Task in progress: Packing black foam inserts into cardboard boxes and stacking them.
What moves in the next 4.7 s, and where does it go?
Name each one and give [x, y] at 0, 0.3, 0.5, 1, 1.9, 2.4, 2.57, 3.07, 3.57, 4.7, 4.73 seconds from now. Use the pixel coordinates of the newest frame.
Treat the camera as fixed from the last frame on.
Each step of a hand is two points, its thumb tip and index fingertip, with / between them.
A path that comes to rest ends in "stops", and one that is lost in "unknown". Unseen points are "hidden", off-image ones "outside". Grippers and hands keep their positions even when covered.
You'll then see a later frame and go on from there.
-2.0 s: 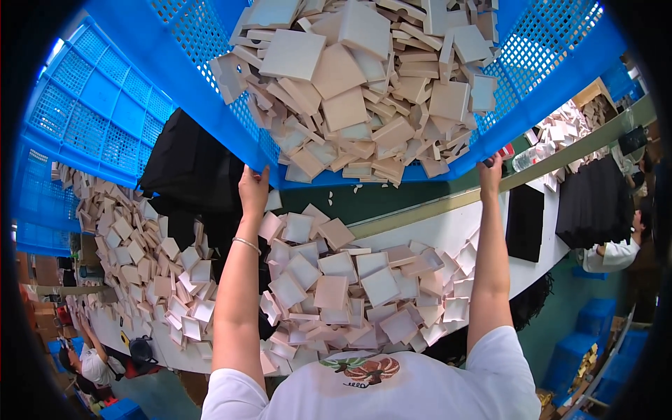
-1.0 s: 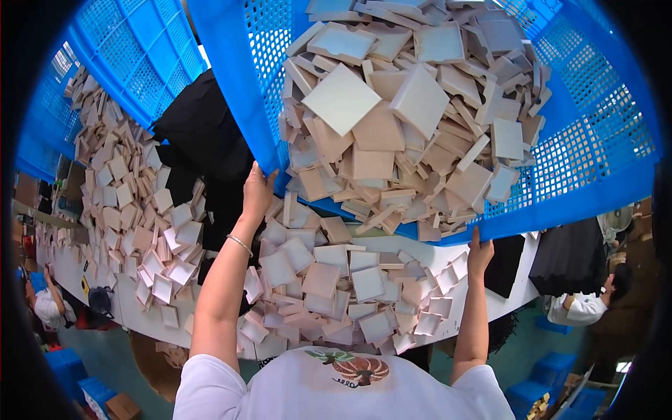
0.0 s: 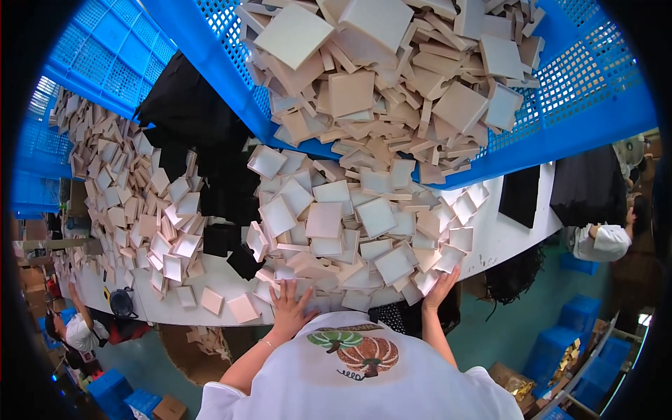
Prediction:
heap of cardboard box lids: [352, 236] [339, 230] [332, 225] [330, 243] [327, 234] stops
closed pale pink box: [243, 309] [243, 309] [243, 309] [243, 309] [240, 320] [238, 336] [234, 338] [223, 348] stops
pale pink box base: [212, 301] [212, 301] [212, 301] [212, 301] [212, 301] [212, 301] [212, 301] [216, 294] [251, 312] stops
black foam insert: hidden hidden hidden hidden hidden hidden hidden hidden [230, 258] [252, 305] [252, 305]
pale pink box lid: hidden hidden hidden hidden [266, 310] [266, 310] [266, 310] [266, 310] [266, 310] [282, 287] [285, 286]
left hand: [316, 311]/[311, 286] [319, 292]/[318, 270] [321, 289]/[318, 265] [294, 314]/[284, 299] [269, 309]/[243, 292] [257, 314]/[243, 293] [261, 313]/[241, 294] [229, 301]/[203, 285] [263, 319]/[236, 298] [268, 315]/[251, 297] [268, 314]/[250, 297]
right hand: [445, 273]/[455, 265] [417, 265]/[433, 256] [408, 256]/[427, 250] [416, 267]/[436, 258] [341, 278]/[346, 267] [293, 299]/[285, 294] [279, 300]/[272, 294] [260, 289]/[253, 282] [244, 265]/[242, 263] [289, 305]/[290, 300] [290, 302]/[292, 297]

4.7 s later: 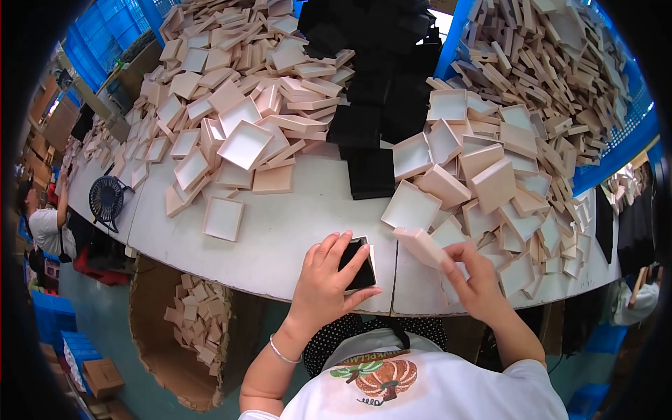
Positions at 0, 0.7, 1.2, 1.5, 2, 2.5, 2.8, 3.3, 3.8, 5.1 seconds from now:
pale pink box base: [355, 266] [353, 270] [349, 276] [353, 287] [359, 285] [359, 285] [359, 285] hidden hidden hidden
black foam insert: [358, 265] [352, 267] [341, 276] hidden hidden hidden hidden hidden hidden hidden
pale pink box lid: [423, 248] [419, 232] [380, 252] [359, 273] [357, 277] [370, 299] stops
pale pink box base: [223, 218] [223, 218] [223, 218] [223, 218] [223, 218] [289, 218] [288, 217] [354, 279] [364, 272] [348, 281]
pale pink box lid: hidden hidden hidden hidden [445, 265] [445, 265] [445, 265] [445, 265] [445, 265] [358, 272]
left hand: [376, 291]/[366, 246] [360, 273]/[344, 234] [349, 307]/[296, 233] [356, 306]/[297, 231] [308, 276]/[240, 216] [293, 231]/[271, 211] [306, 241]/[280, 212] [362, 310]/[320, 228] [368, 300]/[362, 246] [368, 305]/[308, 229]
right hand: [442, 266]/[445, 260] [454, 204]/[436, 208] [405, 206]/[389, 220] [353, 266]/[349, 240] [357, 316]/[339, 272] [384, 185]/[384, 178] [387, 179]/[390, 175] [406, 278]/[397, 267] [408, 183]/[410, 169] [356, 305]/[349, 249]

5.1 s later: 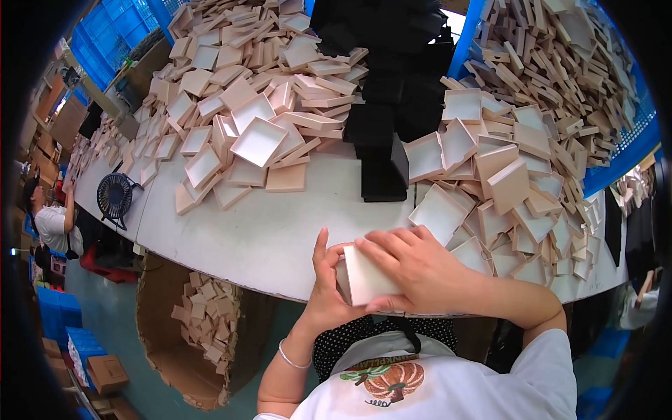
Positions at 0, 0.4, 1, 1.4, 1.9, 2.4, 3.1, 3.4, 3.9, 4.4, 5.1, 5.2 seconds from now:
pale pink box base: [362, 281] [366, 271] [371, 258] hidden hidden hidden hidden hidden hidden hidden hidden hidden
black foam insert: [399, 160] [399, 160] [406, 145] [449, 188] [380, 262] [388, 267] [388, 270] [385, 284] hidden hidden hidden hidden
pale pink box lid: [373, 273] [380, 274] [370, 247] hidden hidden hidden hidden hidden hidden hidden hidden hidden
pale pink box base: [258, 142] [258, 142] [231, 165] [368, 244] [381, 268] [391, 269] [392, 273] [388, 283] [371, 285] hidden hidden hidden
pale pink box lid: [438, 214] [438, 214] [438, 214] [438, 214] [438, 214] [447, 222] [455, 201] [400, 247] [381, 273] [385, 280] hidden hidden
pale pink box base: [286, 177] [286, 177] [286, 177] [286, 177] [286, 177] [286, 177] [286, 177] [286, 177] [286, 177] [286, 177] [286, 177] [299, 199]
left hand: [382, 306]/[322, 229] [338, 233]/[300, 183] [283, 170]/[246, 158] [377, 271]/[341, 218] [398, 296]/[347, 228] [394, 295]/[393, 241] [406, 305]/[389, 249] [388, 305]/[325, 226] [387, 312]/[358, 234] [369, 305]/[375, 255] [308, 252]/[291, 221] [327, 225]/[310, 196]
right hand: [371, 306]/[364, 249] [375, 309]/[369, 251] [409, 158]/[413, 137] [473, 175]/[474, 155] [392, 244]/[396, 227] [422, 253]/[432, 229] [458, 223]/[460, 209] [404, 214]/[392, 211] [387, 296]/[369, 264] [399, 296]/[400, 249] [402, 207]/[396, 186] [385, 204]/[379, 185]

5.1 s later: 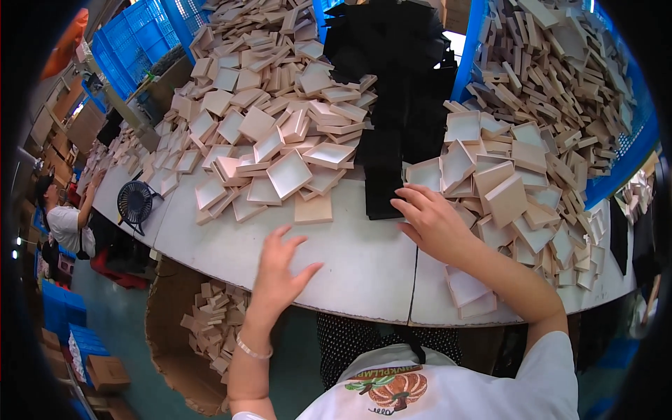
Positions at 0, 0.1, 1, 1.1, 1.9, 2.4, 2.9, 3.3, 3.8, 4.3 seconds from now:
pale pink box base: [313, 208] [309, 213] [365, 275] [366, 276] [376, 280] [369, 285] [364, 290] [372, 293] [372, 293] hidden
black foam insert: hidden [379, 200] [377, 243] [379, 270] [377, 278] [369, 284] hidden hidden hidden hidden
black foam insert: hidden hidden hidden hidden [396, 202] [396, 202] [396, 202] [396, 202] [394, 201] [376, 277]
pale pink box lid: [467, 286] [467, 286] [467, 286] [467, 286] [458, 279] [429, 263] [370, 282] [372, 284] [377, 287] hidden
pale pink box base: [289, 174] [289, 174] [289, 174] [289, 174] [289, 174] [289, 174] [289, 174] [289, 174] [367, 258] [372, 278]
left hand: [316, 266]/[300, 236] [334, 241]/[319, 214] [370, 300]/[349, 250] [371, 304]/[351, 254] [374, 310]/[369, 273] [360, 313]/[334, 254] [365, 310]/[333, 259] [347, 293]/[327, 236] [360, 291]/[344, 234] [368, 306]/[345, 243]
right hand: [403, 224]/[398, 205] [388, 221]/[383, 204] [406, 258]/[397, 246] [407, 291]/[396, 275] [436, 293]/[443, 258] [440, 277]/[440, 258] [369, 308]/[358, 268] [371, 316]/[360, 271] [412, 212]/[403, 199] [378, 264]/[372, 256]

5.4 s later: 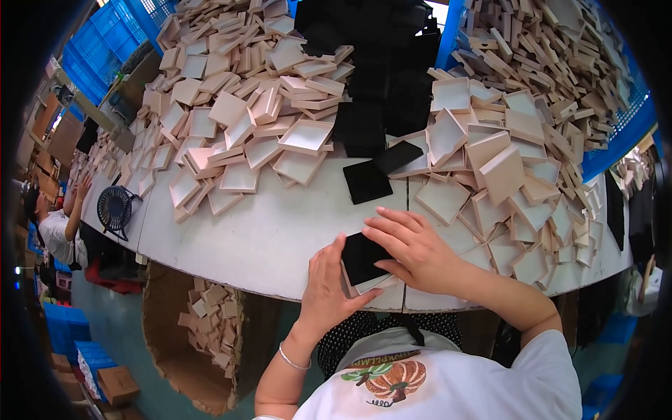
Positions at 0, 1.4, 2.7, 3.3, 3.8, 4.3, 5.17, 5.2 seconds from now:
black foam insert: [365, 258] [365, 284] hidden hidden hidden hidden hidden hidden
pale pink box base: [363, 267] [366, 280] hidden hidden hidden hidden hidden hidden
pale pink box base: [307, 135] [307, 135] [375, 265] [374, 266] [366, 266] [375, 267] [366, 280] [365, 280]
black foam insert: [398, 157] [398, 157] [397, 160] [393, 165] [382, 266] [375, 266] hidden hidden
pale pink box lid: [442, 198] [442, 198] [442, 198] [442, 198] [442, 198] [439, 198] [367, 262] [367, 261]
left hand: [375, 292]/[348, 234] [364, 303]/[319, 227] [366, 296]/[366, 280] [374, 295]/[353, 232] [378, 296]/[336, 225] [378, 298]/[344, 228] [383, 301]/[326, 225] [383, 301]/[326, 225]
right hand: [385, 258]/[366, 229] [374, 243]/[357, 232] [401, 181]/[401, 176] [399, 182]/[398, 175] [403, 293]/[392, 285] [428, 219]/[437, 210] [369, 287]/[356, 250] [369, 292]/[355, 254]

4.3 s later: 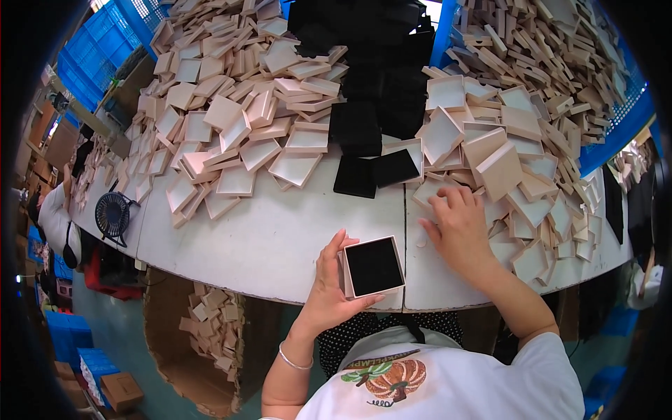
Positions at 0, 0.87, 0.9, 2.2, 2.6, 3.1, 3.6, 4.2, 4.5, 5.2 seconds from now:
pale pink box base: [374, 268] [365, 281] [364, 280] hidden hidden hidden hidden hidden hidden hidden
black foam insert: [395, 168] [395, 168] [395, 168] [397, 167] [381, 270] [376, 268] [367, 287] hidden hidden hidden
pale pink box lid: [437, 196] [365, 262] [365, 262] [377, 274] hidden hidden hidden hidden hidden hidden
pale pink box base: [295, 166] [295, 166] [295, 166] [366, 231] [370, 266] [376, 268] [375, 276] [369, 282] [369, 282] hidden
pale pink box lid: [405, 156] [405, 156] [405, 156] [405, 156] [405, 156] [403, 160] [381, 257] [372, 270] [371, 266] hidden
pale pink box base: hidden hidden hidden [289, 169] [289, 169] [289, 169] [289, 169] [289, 169] [296, 190] [374, 265]
black foam insert: [355, 176] [355, 176] [355, 176] [355, 176] [355, 176] [355, 176] [355, 176] [355, 176] [355, 176] [384, 209]
left hand: [378, 298]/[342, 229] [382, 301]/[323, 226] [382, 301]/[323, 226] [345, 268]/[345, 266] [371, 299]/[343, 227] [380, 302]/[351, 224] [378, 308]/[328, 218] [350, 310]/[310, 202] [298, 214]/[293, 209] [376, 294]/[340, 228]
right hand: [426, 218]/[435, 208] [368, 288]/[354, 251] [368, 293]/[353, 255] [411, 177]/[408, 171] [415, 296]/[392, 279] [408, 201]/[406, 183] [396, 239]/[386, 228] [370, 306]/[356, 264] [360, 222]/[357, 192] [417, 232]/[408, 220]

